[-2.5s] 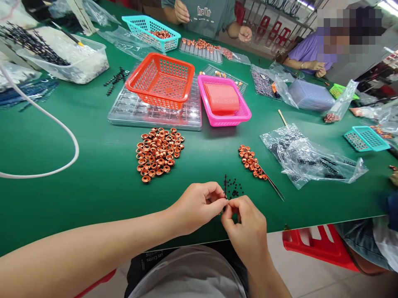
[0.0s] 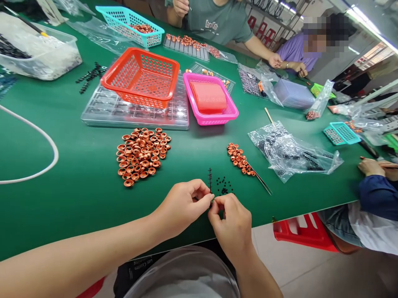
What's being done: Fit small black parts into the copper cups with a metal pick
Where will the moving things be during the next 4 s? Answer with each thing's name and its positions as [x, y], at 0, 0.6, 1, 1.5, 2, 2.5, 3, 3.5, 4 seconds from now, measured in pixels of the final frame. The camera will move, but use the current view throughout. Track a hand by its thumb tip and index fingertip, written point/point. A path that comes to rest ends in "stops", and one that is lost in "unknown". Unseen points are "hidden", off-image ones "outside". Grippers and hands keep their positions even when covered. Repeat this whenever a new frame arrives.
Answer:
left hand: [214, 197]/[209, 201] [216, 193]/[211, 198] [217, 194]/[213, 198] [216, 197]/[214, 201] [212, 189]/[209, 192] [213, 189]/[208, 193] [215, 189]/[209, 194] [216, 192]/[213, 197] [213, 189]/[209, 193]
right hand: [219, 203]/[216, 208] [241, 194]/[239, 197] [240, 196]/[237, 196] [222, 208]/[220, 213] [214, 203]/[215, 204] [240, 195]/[239, 196] [243, 197]/[242, 201] [229, 207]/[226, 209] [221, 203]/[218, 207]

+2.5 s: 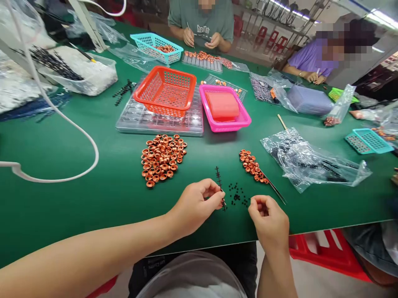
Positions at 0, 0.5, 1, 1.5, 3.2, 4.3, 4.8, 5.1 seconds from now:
black plastic sprue strip: [221, 188] [223, 189] [225, 191] [221, 189] [115, 82] hidden hidden hidden
black plastic sprue strip: hidden hidden hidden hidden hidden hidden [304, 163] [337, 163]
left hand: [226, 194]/[221, 198] [228, 194]/[222, 199] [229, 197]/[226, 202] [226, 194]/[222, 198] [121, 85]/[115, 82] [235, 199]/[243, 190] [231, 192]/[237, 182] [231, 193]/[237, 183]
right hand: [252, 202]/[251, 203] [255, 205]/[254, 208] [241, 213]/[238, 215] [233, 209]/[230, 213] unknown

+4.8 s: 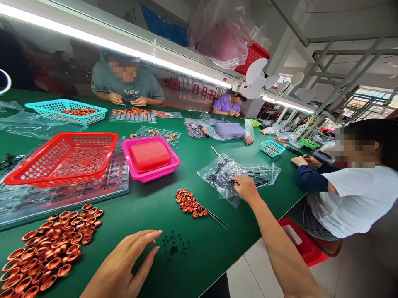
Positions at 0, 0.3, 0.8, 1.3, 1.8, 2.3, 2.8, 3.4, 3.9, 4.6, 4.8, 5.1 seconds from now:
black plastic sprue strip: [234, 180] [248, 174] [189, 243] [151, 297] [149, 288] [161, 289] [167, 295] outside outside [162, 296] stops
left hand: [155, 252]/[161, 235] [154, 253]/[161, 236] [161, 265]/[171, 258] [150, 259]/[162, 266] [147, 278]/[156, 264] outside/[160, 291] [170, 293]/[169, 292] [166, 283]/[165, 294] [163, 274]/[163, 281] [162, 280]/[162, 288] [162, 277]/[161, 285] [162, 275]/[161, 283]
right hand: [232, 181]/[233, 178] [244, 173]/[244, 171] [191, 237]/[191, 233] outside outside [177, 273]/[176, 278] [179, 280]/[178, 289] [181, 268]/[178, 273] [183, 263]/[183, 268] [175, 277]/[172, 284] [173, 277]/[171, 284] [172, 271]/[170, 276]

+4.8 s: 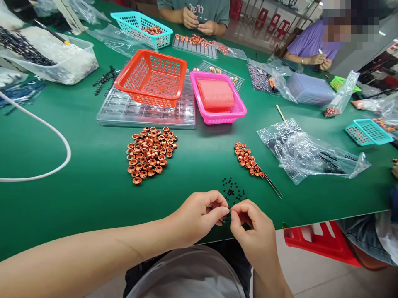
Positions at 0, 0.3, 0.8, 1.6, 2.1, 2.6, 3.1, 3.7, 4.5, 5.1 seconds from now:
black plastic sprue strip: [226, 221] [224, 220] [225, 222] [225, 218] [229, 215] [227, 207] [225, 205] [227, 202] [228, 207] [226, 202]
left hand: [230, 210]/[228, 215] [229, 208]/[226, 213] [227, 202]/[224, 207] [229, 206]/[226, 209] [234, 216]/[231, 212] [231, 211]/[225, 209] [230, 206]/[224, 206] [230, 204]/[224, 205] [232, 209]/[226, 209] [229, 203]/[224, 205]
right hand: [234, 213]/[233, 217] [233, 208]/[231, 210] [240, 206]/[240, 211] [233, 218]/[233, 224] [238, 215]/[239, 221] [233, 209]/[232, 213] [246, 205]/[246, 210] [247, 205]/[247, 209] [234, 212]/[233, 219] [252, 203]/[251, 208]

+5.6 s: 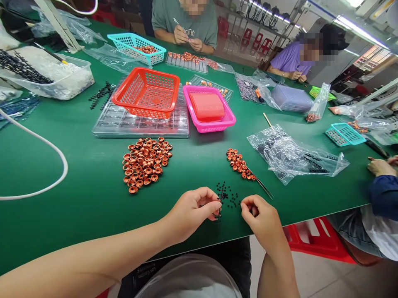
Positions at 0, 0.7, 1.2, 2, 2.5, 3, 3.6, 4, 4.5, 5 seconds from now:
black plastic sprue strip: [220, 204] [221, 208] [217, 202] [219, 205] [220, 207] [229, 200] [221, 200] stops
left hand: [224, 204]/[218, 206] [224, 203]/[219, 205] [218, 195]/[214, 198] [220, 197]/[216, 200] [221, 201]/[217, 203] [226, 215]/[225, 209] [223, 210]/[218, 209] stops
right hand: [245, 205]/[243, 209] [227, 219]/[226, 225] [238, 208]/[237, 212] [239, 213]/[237, 216] [225, 222]/[225, 227] [231, 214]/[231, 220] [226, 211]/[225, 215] [234, 207]/[232, 210] [238, 212]/[237, 217] [237, 212]/[234, 215]

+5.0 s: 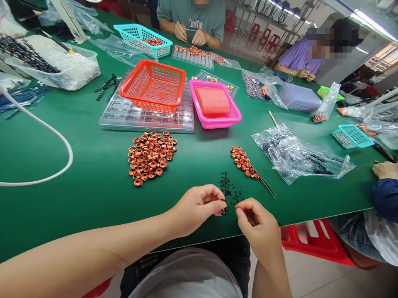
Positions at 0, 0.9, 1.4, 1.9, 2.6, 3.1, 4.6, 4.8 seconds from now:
black plastic sprue strip: [225, 194] [223, 193] [221, 190] [221, 187] [221, 187] [217, 183] stops
left hand: [230, 205]/[223, 204] [226, 203]/[221, 204] [223, 199]/[220, 201] [223, 196]/[219, 197] [225, 196]/[219, 198] [223, 192]/[217, 195] stops
right hand: [240, 209]/[237, 212] [229, 208]/[227, 213] [243, 190]/[241, 193] [242, 188]/[241, 191] [229, 206]/[228, 210] [227, 201]/[224, 205] [241, 185]/[237, 188] [242, 185]/[237, 186]

